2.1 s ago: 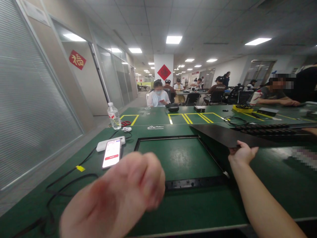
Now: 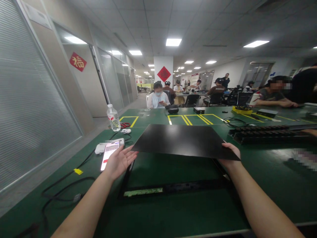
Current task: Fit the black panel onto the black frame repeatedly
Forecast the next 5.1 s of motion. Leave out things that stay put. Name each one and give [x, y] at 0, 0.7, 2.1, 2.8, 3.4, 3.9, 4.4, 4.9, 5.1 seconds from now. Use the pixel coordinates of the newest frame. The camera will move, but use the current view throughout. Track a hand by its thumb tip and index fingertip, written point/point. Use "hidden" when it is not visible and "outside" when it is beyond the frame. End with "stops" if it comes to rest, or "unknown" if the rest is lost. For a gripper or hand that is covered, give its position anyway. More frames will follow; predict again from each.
flat black panel: [182, 140] [166, 148] [167, 152] [170, 157] [172, 158] stops
left hand: [127, 147]/[135, 145] [127, 151]/[128, 145] [133, 151]/[132, 146] [135, 159]/[133, 147] [138, 163]/[135, 152] [140, 164]/[138, 154] [141, 164]/[140, 155] stops
right hand: [221, 144]/[217, 137] [210, 148]/[202, 143] [211, 147]/[210, 144] stops

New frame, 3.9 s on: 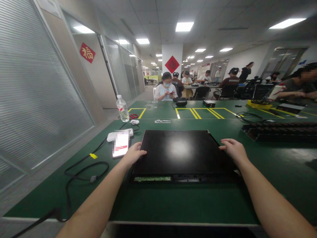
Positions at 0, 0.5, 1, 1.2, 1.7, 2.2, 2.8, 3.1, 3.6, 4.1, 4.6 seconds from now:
left hand: [148, 153]/[147, 144] [150, 153]/[148, 145] [151, 151]/[148, 146] [150, 151]/[148, 146] [148, 150]/[147, 147] [149, 150]/[147, 147] [148, 150]/[146, 148] [146, 151]/[145, 147] [143, 146]/[144, 141] [145, 147]/[145, 143] [144, 150]/[145, 148]

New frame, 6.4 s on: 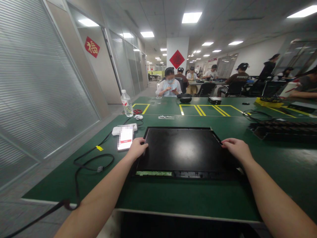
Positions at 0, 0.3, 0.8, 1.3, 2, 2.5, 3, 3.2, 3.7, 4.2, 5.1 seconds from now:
flat black panel: [183, 149] [183, 150] [183, 150] [183, 148] [181, 148] [180, 147] [180, 146] [181, 145] [182, 145] [183, 145] [184, 140]
left hand: [146, 144]/[148, 142] [146, 145]/[147, 139] [141, 146]/[142, 148] [141, 143]/[144, 140] [146, 140]/[143, 134] [147, 136]/[146, 135] unknown

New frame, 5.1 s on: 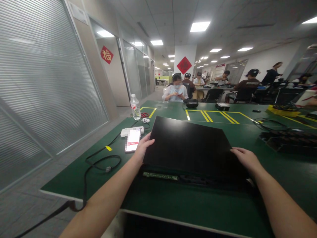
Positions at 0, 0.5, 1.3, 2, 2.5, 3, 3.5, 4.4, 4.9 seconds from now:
flat black panel: [190, 146] [196, 142] [225, 141] [251, 140] [249, 139] [250, 140] [251, 140] [251, 140] [247, 139]
left hand: [156, 141]/[156, 130] [151, 137]/[155, 131] [161, 151]/[160, 147] [160, 157]/[161, 152] [160, 157]/[161, 151] [160, 156]/[161, 152] [160, 157]/[162, 152] [160, 157]/[162, 152] [163, 156]/[161, 146]
right hand: [231, 150]/[230, 150] [243, 145]/[235, 145] unknown

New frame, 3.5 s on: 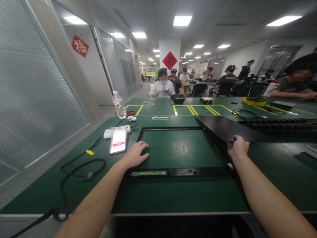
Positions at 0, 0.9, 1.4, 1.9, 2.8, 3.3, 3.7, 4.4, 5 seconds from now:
flat black panel: [230, 129] [230, 129] [226, 129] [219, 124] [179, 137] [169, 138] [171, 139] [176, 142] [176, 143]
left hand: [149, 154]/[150, 149] [149, 154]/[150, 149] [152, 153]/[149, 143] [148, 148]/[148, 141] [135, 137]/[139, 129] [130, 134]/[133, 127] [132, 135]/[136, 127] [140, 140]/[142, 130] [141, 140]/[143, 132]
right hand: [233, 136]/[242, 134] [230, 136]/[238, 134] [230, 137]/[237, 135] [233, 133]/[236, 130] [216, 140]/[212, 137] [215, 139]/[212, 136] [216, 138]/[214, 136] [217, 138]/[218, 138] [218, 139]/[217, 139]

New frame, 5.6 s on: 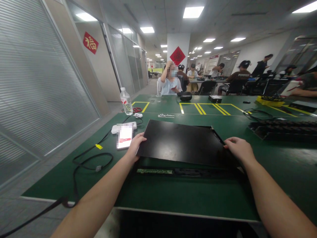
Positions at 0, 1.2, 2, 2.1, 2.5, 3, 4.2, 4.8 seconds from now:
left hand: [147, 140]/[148, 134] [146, 139]/[146, 136] [147, 140]/[146, 137] [147, 141]/[146, 137] [147, 141]/[146, 137] [149, 139]/[148, 136] [150, 143]/[149, 139] [149, 144]/[149, 141]

